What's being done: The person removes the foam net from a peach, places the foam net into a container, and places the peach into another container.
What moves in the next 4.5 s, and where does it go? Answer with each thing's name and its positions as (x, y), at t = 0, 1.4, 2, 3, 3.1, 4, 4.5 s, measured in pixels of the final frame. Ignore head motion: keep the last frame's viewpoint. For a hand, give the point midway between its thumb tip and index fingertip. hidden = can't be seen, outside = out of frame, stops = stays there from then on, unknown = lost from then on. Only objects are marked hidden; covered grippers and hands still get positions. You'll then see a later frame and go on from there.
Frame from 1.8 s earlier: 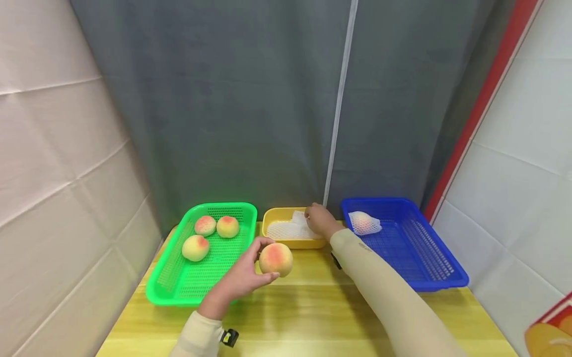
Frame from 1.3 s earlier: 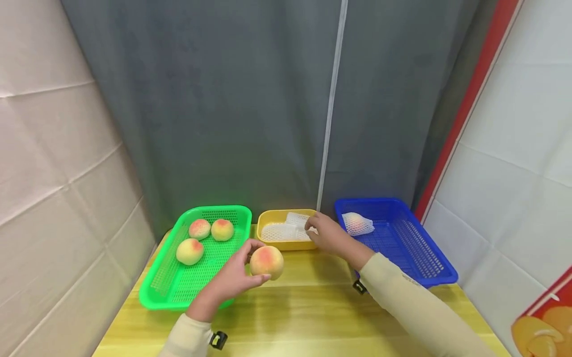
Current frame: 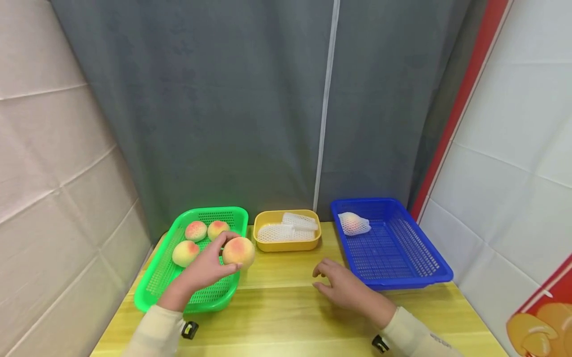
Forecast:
yellow-pink peach: (239, 253) (217, 244) (218, 247) stops
left hand: (240, 254) (213, 245) (214, 246) (216, 242) (218, 240) (280, 269) (290, 283)
right hand: (313, 284) (314, 291) (312, 295) (311, 297) (311, 296) (308, 292) (309, 286)

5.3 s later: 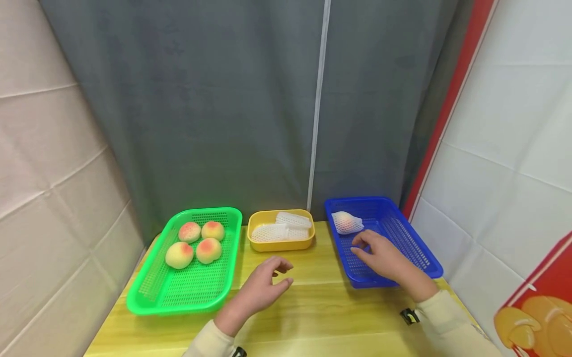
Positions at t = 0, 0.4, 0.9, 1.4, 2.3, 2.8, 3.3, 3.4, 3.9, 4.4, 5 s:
pale speckled peach: (344, 223) (344, 223) (344, 223) (344, 223) (344, 223) (342, 221) (340, 223) (340, 223) (346, 211) (344, 213) (316, 232)
white foam net: (347, 223) (347, 223) (347, 223) (347, 223) (347, 223) (340, 222) (338, 224) (338, 223) (343, 211) (341, 212) (314, 232)
left hand: (293, 276) (305, 272) (343, 268) (364, 265) (368, 271) (368, 272) (367, 272) (367, 272) (366, 272) (358, 267) (281, 252)
right hand: (353, 251) (357, 250) (362, 250) (365, 246) (350, 220) (339, 223) (337, 229) (337, 228) (344, 214) (344, 216) (312, 235)

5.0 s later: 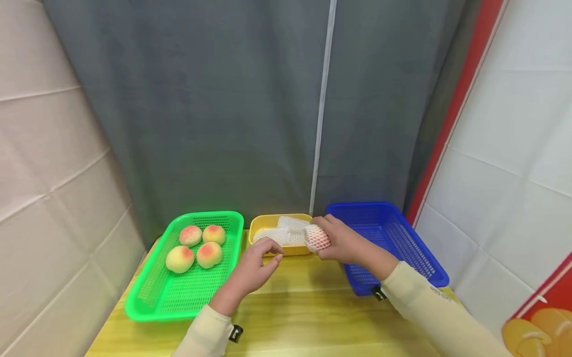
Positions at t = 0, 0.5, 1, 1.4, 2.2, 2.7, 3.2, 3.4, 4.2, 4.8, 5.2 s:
pale speckled peach: (318, 238) (296, 260) (293, 279) (287, 288) (289, 289) (290, 289) (287, 291) (286, 290) (293, 263) stops
white foam net: (316, 238) (292, 260) (289, 280) (284, 288) (287, 289) (288, 289) (285, 291) (285, 290) (291, 264) stops
left hand: (283, 258) (265, 260) (265, 263) (267, 265) (267, 268) (269, 272) (268, 277) (267, 276) (260, 270) (270, 261) (279, 264)
right hand: (314, 240) (293, 263) (288, 283) (283, 294) (286, 287) (292, 284) (285, 291) (285, 292) (291, 267) (293, 260) (288, 263)

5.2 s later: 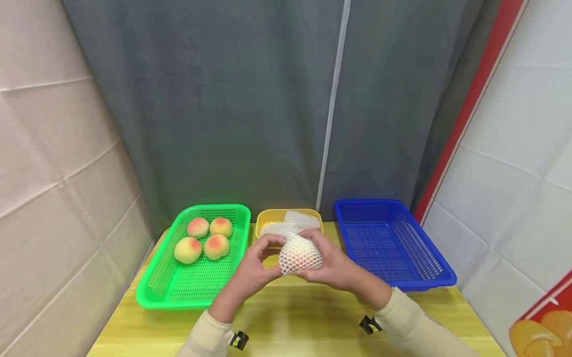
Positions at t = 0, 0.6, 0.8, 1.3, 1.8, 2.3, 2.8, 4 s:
pale speckled peach: (301, 255) (297, 256) (296, 256) (282, 255) (280, 256) (276, 258) (270, 259) (264, 259)
white foam net: (299, 255) (297, 256) (296, 256) (291, 256) (294, 257) (306, 254) (310, 250) (302, 219)
left hand: (287, 258) (286, 259) (284, 257) (273, 254) (274, 256) (272, 257) (267, 259) (260, 258)
right hand: (296, 258) (292, 260) (292, 259) (300, 258) (304, 261) (316, 257) (320, 248) (308, 217)

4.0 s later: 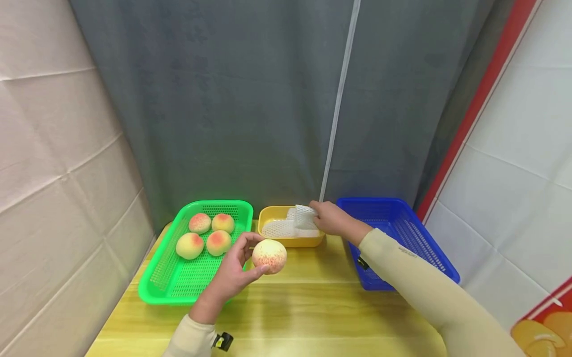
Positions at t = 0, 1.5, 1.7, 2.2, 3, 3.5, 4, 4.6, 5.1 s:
pale speckled peach: (269, 257) (267, 254) (268, 253) (267, 253) (260, 251) (260, 252) (256, 255) (208, 257) (193, 264)
white foam net: (306, 217) (275, 209) (273, 215) (273, 226) (276, 218) (282, 216) stops
left hand: (265, 255) (263, 253) (264, 254) (263, 252) (256, 250) (255, 252) (249, 254) (203, 255) (193, 261)
right hand: (312, 215) (284, 209) (281, 215) (279, 230) (281, 214) (300, 244) (308, 268) (309, 270) (310, 274)

